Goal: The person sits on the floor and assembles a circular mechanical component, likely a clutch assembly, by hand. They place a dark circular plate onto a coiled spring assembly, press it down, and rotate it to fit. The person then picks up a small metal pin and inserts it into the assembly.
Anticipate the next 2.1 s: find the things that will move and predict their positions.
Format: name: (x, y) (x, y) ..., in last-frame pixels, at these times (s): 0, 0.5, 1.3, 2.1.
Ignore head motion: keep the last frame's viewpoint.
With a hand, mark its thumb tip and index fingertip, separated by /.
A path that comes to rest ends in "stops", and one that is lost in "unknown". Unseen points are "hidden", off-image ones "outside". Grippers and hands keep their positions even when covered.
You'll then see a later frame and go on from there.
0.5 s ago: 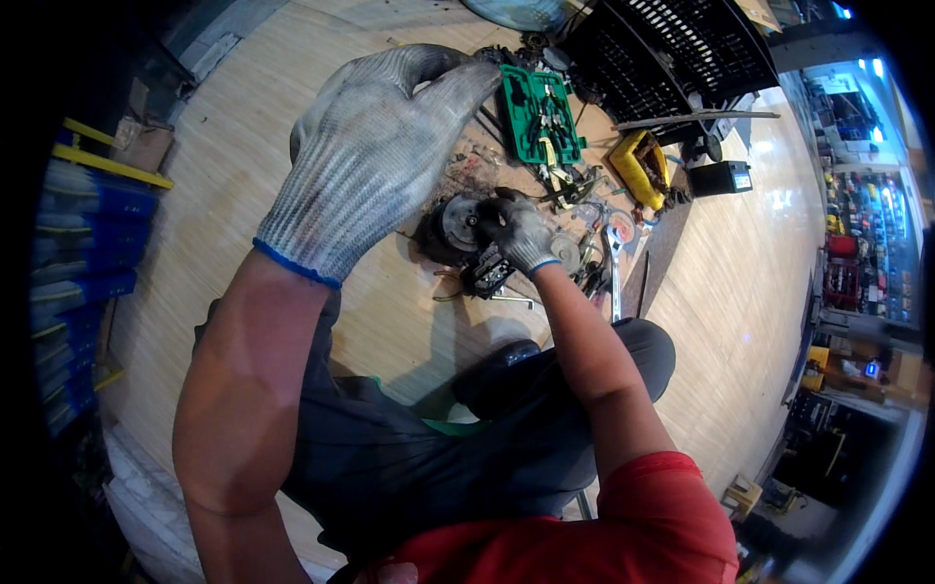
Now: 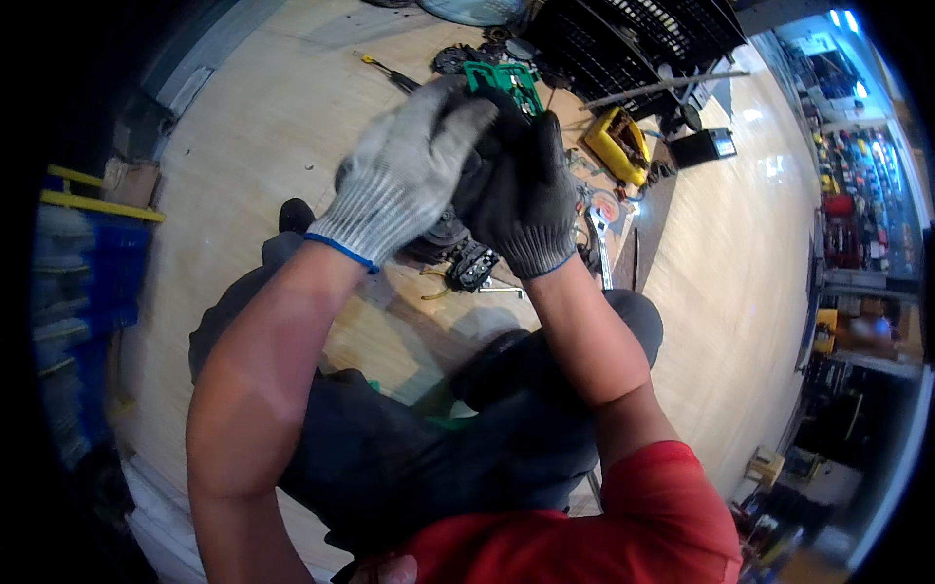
dirty grey work glove: (519, 187) (557, 197) (517, 224) (464, 130)
left hand: (486, 107)/(460, 90) (463, 71)/(448, 52) (513, 86)/(495, 68) (482, 29)/(449, 33)
right hand: (565, 119)/(485, 92) (640, 131)/(563, 70) (545, 167)/(526, 111) (536, 487)/(531, 477)

